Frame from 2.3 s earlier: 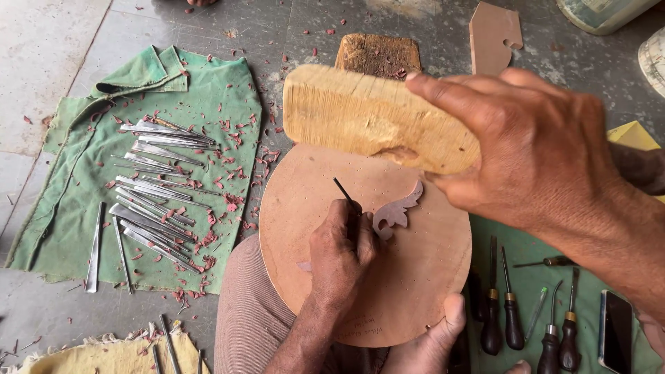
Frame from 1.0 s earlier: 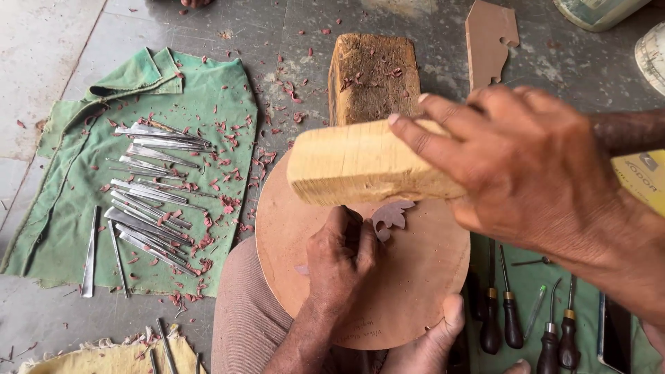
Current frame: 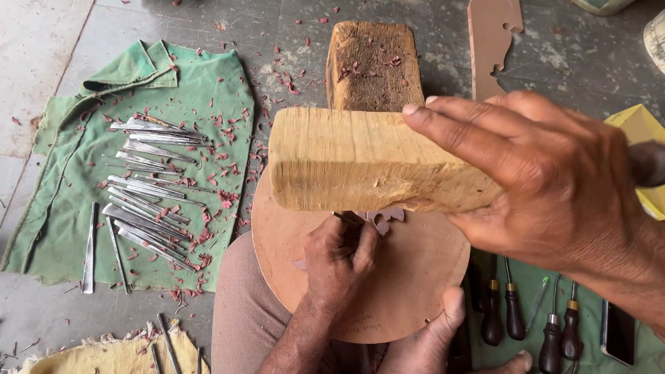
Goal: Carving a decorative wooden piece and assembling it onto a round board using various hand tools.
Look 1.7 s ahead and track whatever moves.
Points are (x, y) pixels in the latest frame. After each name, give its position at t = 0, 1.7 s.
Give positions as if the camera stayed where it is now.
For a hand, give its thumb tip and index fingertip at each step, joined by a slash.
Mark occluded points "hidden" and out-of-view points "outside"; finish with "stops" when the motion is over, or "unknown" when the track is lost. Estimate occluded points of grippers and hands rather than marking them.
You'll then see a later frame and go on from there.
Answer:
light wooden mallet block: (384, 161) (521, 337)
left hand: (369, 224)/(364, 227) (301, 369)/(299, 358)
right hand: (433, 204)/(416, 127) (473, 293)/(434, 262)

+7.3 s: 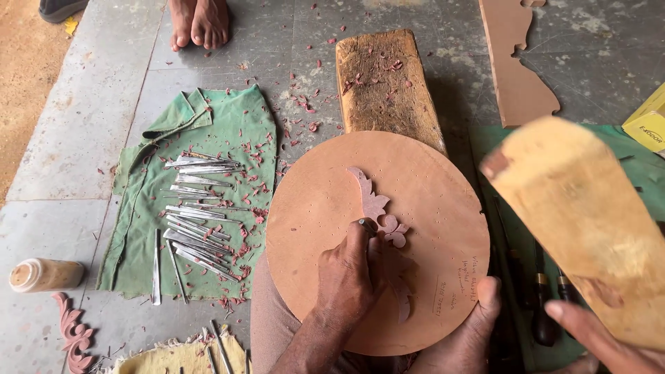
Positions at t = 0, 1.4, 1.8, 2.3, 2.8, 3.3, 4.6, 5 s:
light wooden mallet block: hidden (453, 176) (448, 197) (459, 181) (464, 202) (444, 198) (485, 206) (443, 178)
thin metal chisel: (367, 225) hidden hidden hidden hidden hidden (360, 202) (368, 206)
left hand: (378, 242)/(372, 236) (378, 245)/(373, 235) (379, 245)/(381, 219) (377, 242)/(376, 220) (379, 245)/(381, 206) (378, 248)/(380, 216) (361, 228)/(365, 213) (359, 233)/(365, 220)

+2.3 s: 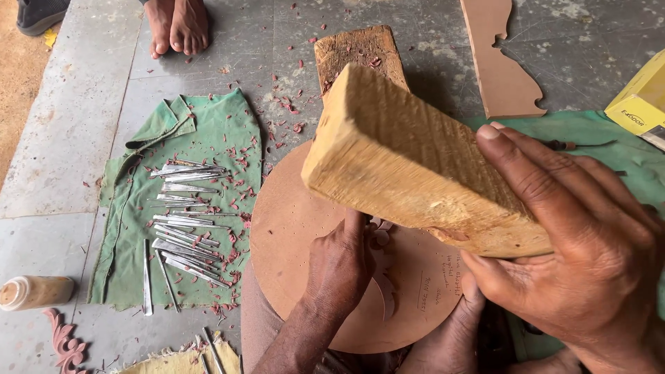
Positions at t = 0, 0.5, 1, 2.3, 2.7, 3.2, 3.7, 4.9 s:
light wooden mallet block: (428, 171) (439, 191) (419, 189) (458, 194) (413, 169) (392, 196) (397, 180) (428, 187)
left hand: (363, 238)/(360, 217) (365, 241)/(364, 202) (365, 244)/(364, 212) (345, 226)/(348, 210) (344, 230)/(349, 217) (351, 245)/(362, 224) (352, 242)/(351, 223) (357, 236)/(354, 209)
right hand: (462, 238)/(486, 142) (475, 244)/(486, 161) (466, 232)/(463, 167) (470, 247)/(487, 162) (435, 224)/(446, 132) (442, 240)/(427, 167) (435, 234)/(444, 153) (460, 239)/(472, 149)

